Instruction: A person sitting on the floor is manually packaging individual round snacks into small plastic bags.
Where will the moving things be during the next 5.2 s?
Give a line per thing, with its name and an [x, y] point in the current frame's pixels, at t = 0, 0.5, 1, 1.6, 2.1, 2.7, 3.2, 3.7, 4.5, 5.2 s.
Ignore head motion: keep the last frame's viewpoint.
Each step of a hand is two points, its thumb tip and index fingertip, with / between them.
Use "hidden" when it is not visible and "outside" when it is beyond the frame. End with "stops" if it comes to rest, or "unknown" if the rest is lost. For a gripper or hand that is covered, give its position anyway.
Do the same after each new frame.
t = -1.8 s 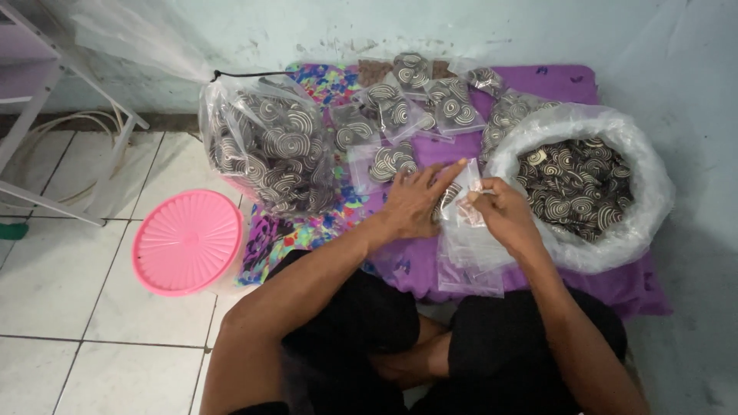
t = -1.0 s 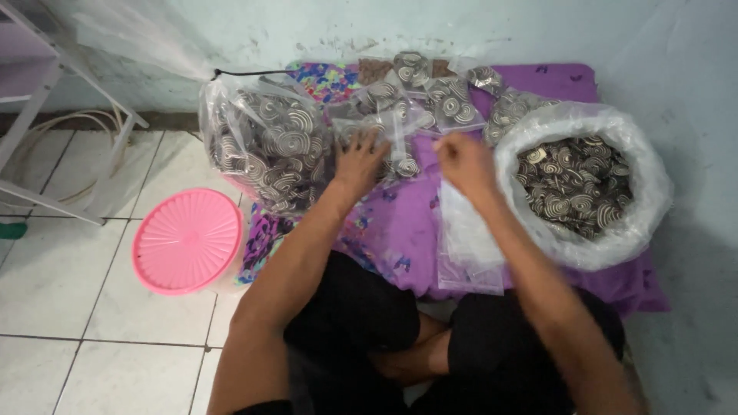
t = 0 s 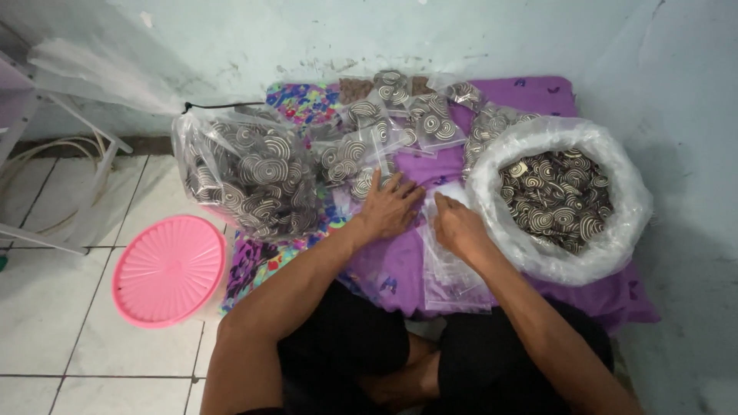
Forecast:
small clear zip bag: hidden [452, 233] [444, 228] [420, 177] [412, 215] [385, 225] [385, 226] [383, 223] [433, 162] [405, 213]
left hand: [417, 214]/[425, 190] [417, 213]/[421, 195] [419, 209]/[428, 196] [396, 168]/[391, 164] [408, 196]/[406, 198] [400, 186]/[390, 194] [403, 187]/[389, 196] [400, 192]/[391, 193] [390, 195]/[396, 182] [405, 245]/[426, 172]
right hand: [437, 222]/[438, 195] [445, 202]/[451, 202] [428, 203]/[433, 207] [446, 189]/[447, 185] [423, 202]/[417, 206] [417, 207]/[412, 210] [427, 204]/[421, 206] [420, 215]/[422, 210] [471, 183]/[478, 173] [436, 207]/[427, 201]

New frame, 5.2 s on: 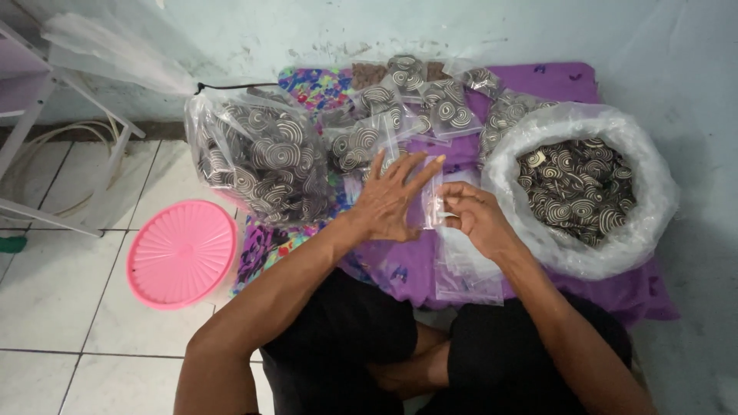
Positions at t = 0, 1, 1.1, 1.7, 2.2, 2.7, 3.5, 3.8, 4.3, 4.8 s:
small clear zip bag: [417, 203] [422, 215] [422, 216] [424, 216] [426, 213] [426, 217] stops
left hand: [417, 236]/[441, 161] [422, 240]/[448, 171] [421, 241]/[445, 171] [432, 245]/[449, 166] [423, 230]/[438, 184] [430, 241]/[440, 192] [426, 241]/[436, 193] [425, 241]/[436, 194] [426, 243]/[437, 195] [430, 244]/[438, 198]
right hand: [449, 198]/[441, 192] [435, 216]/[432, 205] [439, 209]/[431, 198] [422, 212]/[418, 219] [487, 178]/[487, 183] [564, 166]/[593, 140] [564, 171]/[583, 165] [577, 185]/[578, 168] [563, 189]/[570, 179] [546, 200]/[555, 177]

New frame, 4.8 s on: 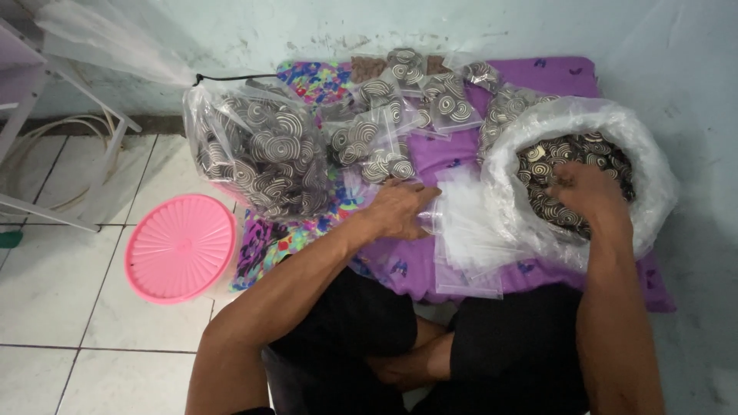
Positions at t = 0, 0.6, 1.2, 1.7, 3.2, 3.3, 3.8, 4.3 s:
small clear zip bag: [426, 214] [428, 217] [432, 216] [434, 217] [441, 205] [441, 202] [444, 211] [446, 219]
bunch of round spiral snacks: hidden hidden hidden hidden [541, 157] [517, 173] [448, 210] hidden
left hand: [431, 238]/[439, 192] [431, 241]/[442, 197] [435, 243]/[450, 193] [434, 241]/[452, 193] [449, 227]/[459, 173] [451, 224]/[458, 167] [450, 227]/[462, 170] [459, 239]/[476, 176]
right hand: [547, 193]/[555, 170] [545, 197]/[548, 173] [539, 195]/[536, 179] [527, 199]/[521, 180] [548, 155]/[548, 138] [523, 173]/[521, 150] [458, 209]/[445, 197] [450, 221]/[446, 231]

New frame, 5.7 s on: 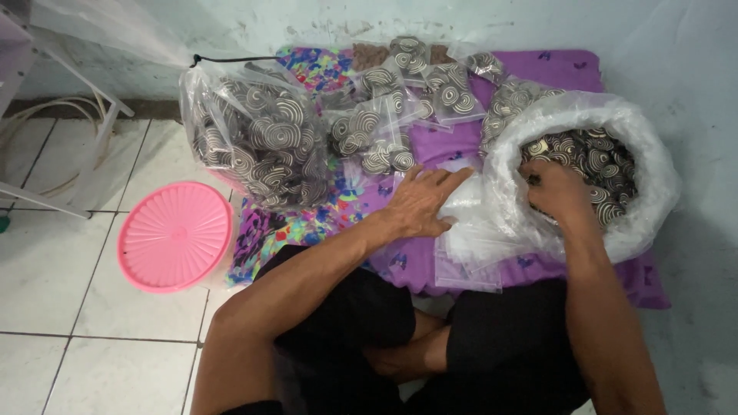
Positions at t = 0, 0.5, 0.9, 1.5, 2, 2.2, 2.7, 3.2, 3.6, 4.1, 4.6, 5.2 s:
bunch of round spiral snacks: hidden hidden hidden hidden hidden hidden hidden hidden hidden [551, 157] [502, 179] [458, 200]
right hand: [520, 184]/[524, 168] [515, 190]/[519, 166] [514, 193]/[517, 171] [507, 186]/[518, 165] [519, 187]/[517, 162] [523, 185]/[518, 165] [524, 189]/[518, 180] [526, 182]/[528, 174] [528, 174]/[535, 171] [545, 157]/[546, 150] [505, 168]/[495, 168] [468, 205]/[455, 195]

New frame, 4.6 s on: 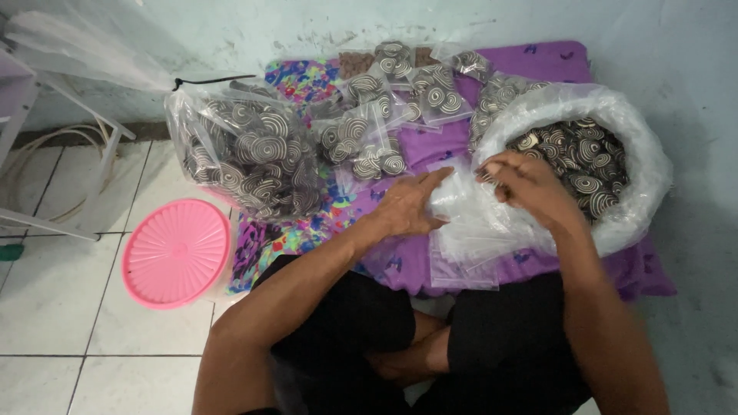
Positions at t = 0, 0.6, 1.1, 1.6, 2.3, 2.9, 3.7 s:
bunch of round spiral snacks: [489, 175] [448, 199] [440, 202] hidden hidden hidden hidden
right hand: [491, 165]/[481, 165] [458, 204]/[445, 194] [458, 197]/[449, 192] [442, 213]/[441, 222] [537, 146]/[531, 148] [523, 189]/[529, 170] [526, 199]/[525, 180]

